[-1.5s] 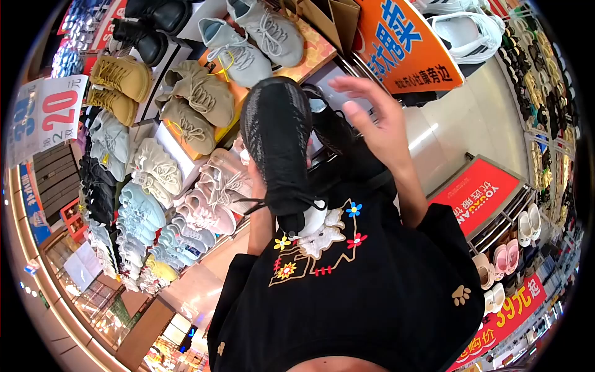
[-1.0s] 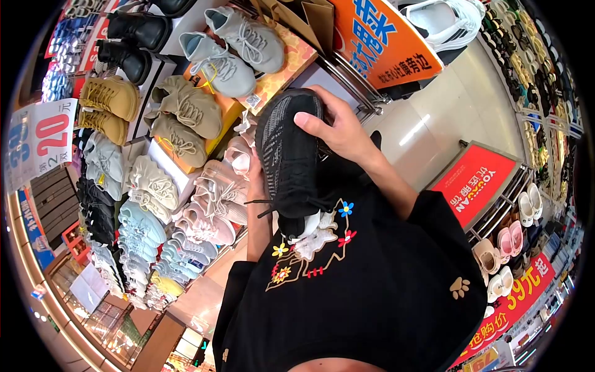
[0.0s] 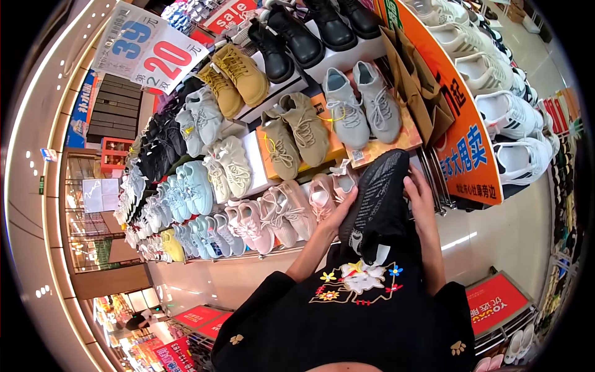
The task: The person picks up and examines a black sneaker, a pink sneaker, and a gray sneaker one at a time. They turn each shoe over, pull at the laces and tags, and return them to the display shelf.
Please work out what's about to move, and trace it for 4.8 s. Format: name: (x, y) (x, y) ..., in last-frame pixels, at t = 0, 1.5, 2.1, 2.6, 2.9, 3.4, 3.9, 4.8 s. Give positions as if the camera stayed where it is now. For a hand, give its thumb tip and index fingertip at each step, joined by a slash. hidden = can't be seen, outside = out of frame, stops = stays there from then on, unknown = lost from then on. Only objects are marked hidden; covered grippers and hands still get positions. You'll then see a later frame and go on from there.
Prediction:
black knit sneaker: (377, 205) (344, 176) (358, 177) (359, 176) (350, 181) (342, 186) (327, 189) (297, 205)
left hand: (356, 185)/(371, 190) (350, 188)/(336, 172) (362, 190)/(354, 178) (362, 195)/(352, 181) (323, 185)/(350, 178) (326, 188)/(349, 181) (298, 200)/(328, 188) (276, 211)/(305, 197)
right hand: (408, 177)/(407, 163) (378, 200)/(380, 182) (399, 186)/(396, 172) (398, 186)/(397, 175) (379, 214)/(380, 182) (385, 209)/(379, 188) (384, 187)/(386, 184) (384, 188)/(390, 187)

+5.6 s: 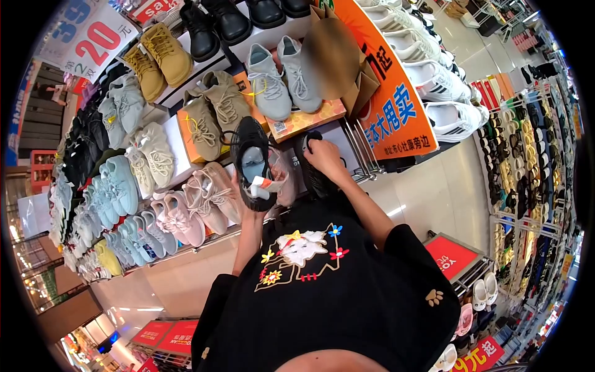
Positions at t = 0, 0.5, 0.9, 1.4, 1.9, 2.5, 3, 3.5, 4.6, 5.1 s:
black knit sneaker: (254, 165) (265, 135) (255, 153) (259, 181) (271, 176) (261, 159) (244, 165) (247, 169) (260, 165) (333, 198)
black knit sneaker: (314, 167) (306, 174) (317, 171) (309, 177) (320, 172) (318, 146) (299, 144) (300, 142) (285, 119) (317, 134)
left hand: (234, 169)/(259, 156) (246, 142)/(262, 122) (234, 163)/(264, 144) (238, 193)/(260, 182) (249, 185)/(278, 179) (250, 167)/(273, 164) (237, 170)/(259, 165) (229, 174)/(249, 169) (237, 198)/(253, 167) (241, 150)/(243, 109)
right hand: (307, 150)/(314, 151) (302, 160)/(304, 159) (322, 174)/(328, 169) (320, 177)/(324, 168) (322, 171)/(325, 168) (319, 203)/(332, 199) (305, 212)/(315, 197) (305, 204)/(308, 179) (300, 190)/(304, 159) (350, 183)/(354, 165)

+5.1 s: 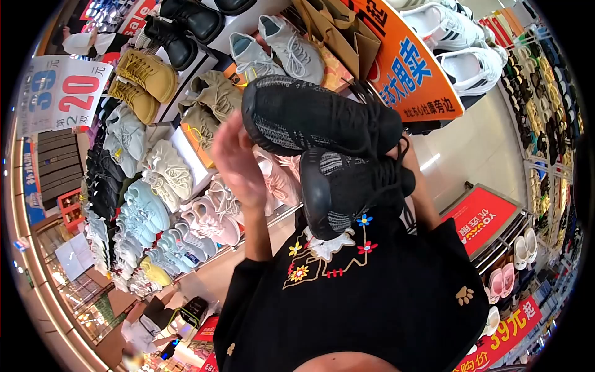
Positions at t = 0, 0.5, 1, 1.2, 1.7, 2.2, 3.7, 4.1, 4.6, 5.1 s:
black knit sneaker: (351, 188) (382, 155) (378, 127) (379, 129) hidden hidden (368, 141) (364, 140) (362, 139) (354, 138)
black knit sneaker: (321, 116) (320, 137) (329, 135) (328, 137) (329, 138) (312, 150) (311, 150) (307, 149) (305, 149) (301, 150)
left hand: (230, 172)/(223, 121) (273, 81)/(306, 98) (288, 96)/(304, 88) (288, 97)/(301, 89) (284, 89)/(297, 85) (262, 109)/(279, 106) (310, 165)/(287, 141) (302, 163)/(283, 139) (299, 156)/(284, 137) (294, 158)/(284, 140)
right hand: (368, 166)/(368, 146) (383, 165)/(370, 150) (380, 146)/(371, 133) (378, 147)/(369, 133) unknown

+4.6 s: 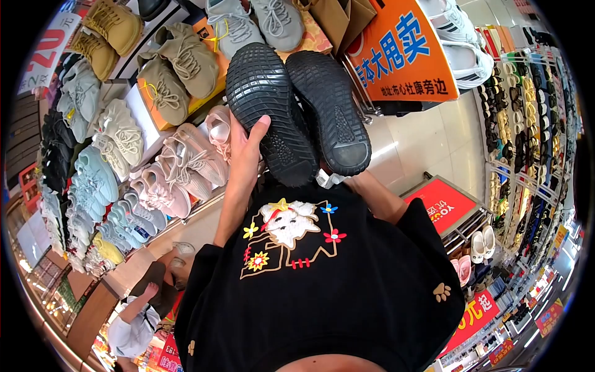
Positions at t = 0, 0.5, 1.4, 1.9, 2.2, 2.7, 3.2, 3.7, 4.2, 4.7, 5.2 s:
black knit sneaker: (331, 112) (325, 109) (250, 131) (252, 132) (253, 133) (250, 134) (256, 128) (251, 125) (238, 124) (249, 124) (246, 117)
black knit sneaker: (270, 113) (266, 113) (277, 90) (280, 93) (283, 93) (282, 93) (286, 94) (283, 93) (268, 85) (276, 89) (271, 83)
left hand: (265, 118)/(250, 96) (260, 120)/(250, 99) (244, 134)/(263, 114) (244, 131)/(268, 119) (237, 130)/(265, 116) (238, 125)/(264, 110) (240, 124)/(267, 112) (237, 122)/(263, 108) (218, 118)/(246, 97) (230, 120)/(255, 103) (229, 118)/(251, 103)
right hand: (328, 133)/(315, 125) (325, 131)/(315, 124) (297, 148)/(294, 122) (287, 154)/(294, 133) (287, 149)/(296, 131) (290, 141)/(297, 125) (285, 142)/(296, 130) (323, 112)/(321, 111) (304, 151)/(302, 131) (305, 146)/(309, 139) (297, 133)/(303, 119)

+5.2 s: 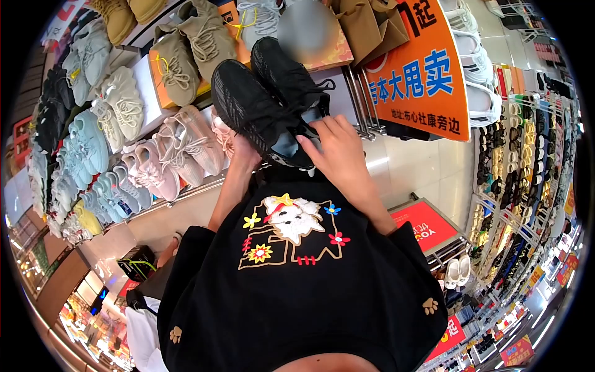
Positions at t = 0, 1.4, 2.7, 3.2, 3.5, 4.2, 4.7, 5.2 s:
black knit sneaker: (258, 113) (267, 127) (338, 142) (339, 124) (339, 109) (336, 104) (343, 109) (341, 110)
black knit sneaker: (290, 84) (289, 83) (307, 130) (308, 118) stops
left hand: (238, 110)/(262, 99) (232, 103)/(262, 94) (285, 141)/(306, 140) (317, 151)/(320, 153) (314, 155)/(302, 154) (314, 156)/(294, 146) (308, 165)/(298, 150) (245, 154)/(236, 139)
right hand: (308, 140)/(316, 128) (324, 138)/(326, 129) (349, 111)/(338, 107) (332, 103)/(324, 101) (332, 114)/(328, 104) (339, 134)/(357, 110) (346, 131)/(361, 111) (265, 145)/(268, 123)

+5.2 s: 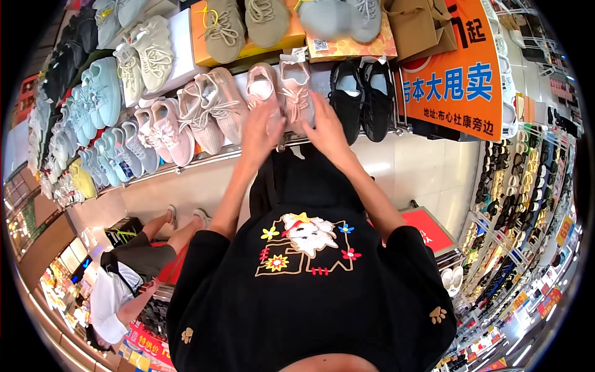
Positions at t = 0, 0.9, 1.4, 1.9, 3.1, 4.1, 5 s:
pink knit sneaker: (297, 95) (297, 95) (297, 95) (297, 95) (302, 91) (240, 148) (217, 177)
left hand: (283, 122)/(278, 105) (264, 105)/(263, 88) (264, 103)/(263, 92) (261, 107)/(265, 88) (225, 148)/(226, 132) (202, 164)/(210, 149) (185, 167)/(201, 134)
right hand: (306, 117)/(313, 95) (262, 134)/(272, 121) (252, 125)/(276, 106) (254, 126)/(277, 105) (292, 112)/(321, 97) (258, 170)/(218, 164) (229, 208)/(233, 173)

